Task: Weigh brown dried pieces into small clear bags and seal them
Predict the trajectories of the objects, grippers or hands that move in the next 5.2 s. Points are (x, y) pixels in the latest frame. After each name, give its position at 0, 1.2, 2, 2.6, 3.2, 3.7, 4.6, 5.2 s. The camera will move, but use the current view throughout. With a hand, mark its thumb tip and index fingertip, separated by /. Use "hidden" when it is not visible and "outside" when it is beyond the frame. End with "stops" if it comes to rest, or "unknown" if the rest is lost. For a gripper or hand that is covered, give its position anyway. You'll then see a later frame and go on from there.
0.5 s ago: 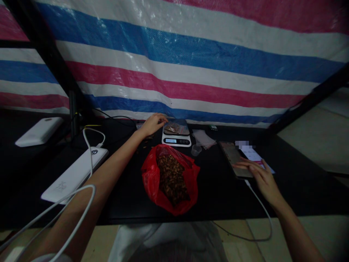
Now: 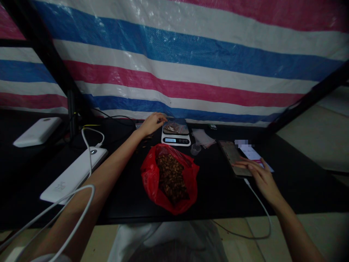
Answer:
right hand: (248, 166)/(236, 164) (249, 157)/(243, 150) (248, 159)/(241, 152) (254, 161)/(244, 158) (259, 167)/(248, 172) (260, 167)/(248, 168) (260, 168)/(249, 173) (259, 168)/(249, 172)

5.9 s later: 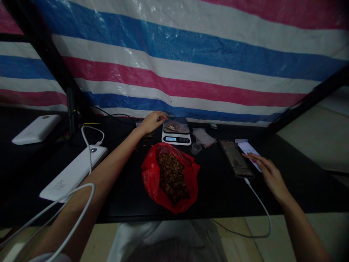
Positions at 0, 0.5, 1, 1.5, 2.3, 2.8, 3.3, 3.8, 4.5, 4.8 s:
small clear plastic cup: (196, 148) (196, 148) (196, 148) (196, 148) (196, 148) (195, 148) (188, 146) (260, 163) (254, 166) (256, 158)
left hand: (165, 120)/(168, 120) (165, 120)/(167, 121) (164, 120)/(167, 121) (164, 123)/(167, 124) (169, 148)/(173, 146) (172, 154)/(175, 152) stops
right hand: (255, 161)/(247, 155) (238, 154)/(230, 147) (238, 153)/(231, 147) (240, 145)/(236, 134) (204, 150)/(202, 135) (194, 152)/(192, 144) (187, 152)/(186, 142) (259, 163)/(260, 157) (254, 169)/(255, 161) (255, 162)/(258, 152)

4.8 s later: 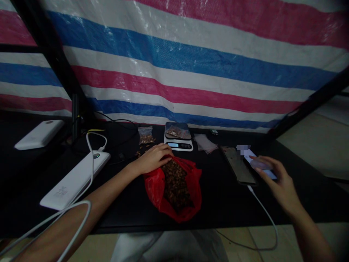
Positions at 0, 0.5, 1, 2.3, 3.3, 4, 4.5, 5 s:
small clear plastic cup: (258, 165) (208, 153) (200, 160) hidden (202, 159) (202, 159) (202, 159) hidden
small clear bag of brown pieces: (177, 132) (177, 132) (179, 132) (179, 150) (179, 154) (177, 154) (177, 154) (177, 150)
left hand: (173, 159)/(175, 159) (168, 154)/(171, 154) (173, 142)/(176, 137) (182, 138)/(182, 141) (176, 143)/(177, 143) (177, 143)/(178, 144) (176, 143)/(177, 145) (174, 139)/(174, 140)
right hand: (257, 169)/(260, 158) (204, 158)/(205, 148) (200, 164)/(200, 154) (187, 144)/(185, 141) (216, 153)/(210, 145) (254, 174)/(240, 170) (254, 173)/(241, 167) (184, 146)/(181, 146)

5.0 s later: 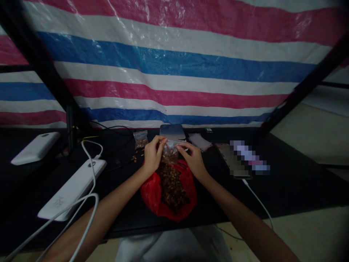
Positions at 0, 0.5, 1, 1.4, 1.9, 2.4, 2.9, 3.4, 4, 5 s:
small clear bag of brown pieces: (171, 151) (173, 152) (173, 154) (175, 154) (176, 158) (176, 157) (179, 153) (178, 156) (177, 158) (173, 160)
left hand: (166, 141)/(167, 142) (168, 141)/(169, 143) (168, 141)/(169, 145) (171, 143)/(172, 144) (175, 147)/(176, 146) (174, 147)/(176, 147) (175, 145)/(173, 146) (176, 149)/(176, 150) (175, 151)/(175, 152) (170, 149)/(167, 155)
right hand: (177, 146)/(175, 147) (183, 146)/(181, 148) (183, 147)/(181, 149) (184, 146)/(181, 148) (182, 148)/(180, 150) (182, 149)/(180, 151) (182, 147)/(180, 149) (179, 150)/(178, 153) (178, 150)/(178, 154) (178, 150)/(173, 153)

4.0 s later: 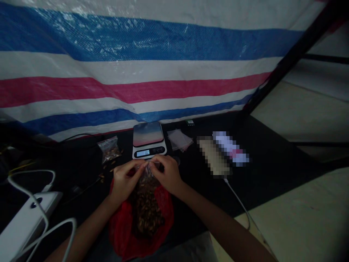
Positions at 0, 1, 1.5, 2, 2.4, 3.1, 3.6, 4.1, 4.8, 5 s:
small clear bag of brown pieces: (148, 176) (140, 180) (95, 152) (94, 161) (86, 163) stops
small empty clear zip bag: hidden hidden hidden hidden (176, 140) (176, 141) (137, 145) (134, 146) (130, 150) (135, 151)
left hand: (146, 165)/(148, 165) (136, 168)/(136, 173) (75, 147)/(78, 143) (95, 150)/(91, 150) (124, 139)/(129, 140) (126, 144)/(131, 146) (143, 153)/(145, 150) (147, 155)/(144, 157) (146, 156)/(146, 156) (148, 155)/(150, 155)
right hand: (150, 164)/(150, 168) (148, 166)/(144, 168) (153, 172)/(141, 172) (154, 169)/(146, 172) (185, 137)/(179, 132) (178, 138)/(178, 137) (144, 156)/(136, 148) (146, 159)/(139, 146) (144, 153)/(141, 154) (149, 149)/(145, 150)

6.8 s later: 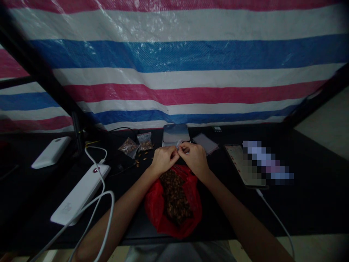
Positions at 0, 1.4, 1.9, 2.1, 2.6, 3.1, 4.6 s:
small clear plastic cup: (203, 162) (203, 162) (203, 162) (203, 162) (203, 162) (203, 162) (178, 185)
small empty clear zip bag: (177, 140) (172, 140) (180, 143) (180, 146) (177, 145) (182, 129) (171, 134)
red plastic bag of brown dried pieces: (173, 201) (173, 201) (173, 201) (173, 201) (173, 201) (173, 201) (164, 194)
left hand: (176, 152)/(174, 156) (174, 150)/(173, 155) (183, 156)/(185, 142) (183, 155)/(180, 138) (184, 153)/(181, 140) (186, 133)/(185, 116) (142, 188)/(150, 179)
right hand: (180, 148)/(178, 150) (179, 149)/(179, 150) (183, 144)/(181, 141) (181, 145)/(180, 141) (182, 144)/(184, 134) (227, 141)/(228, 132) (185, 186)/(171, 175)

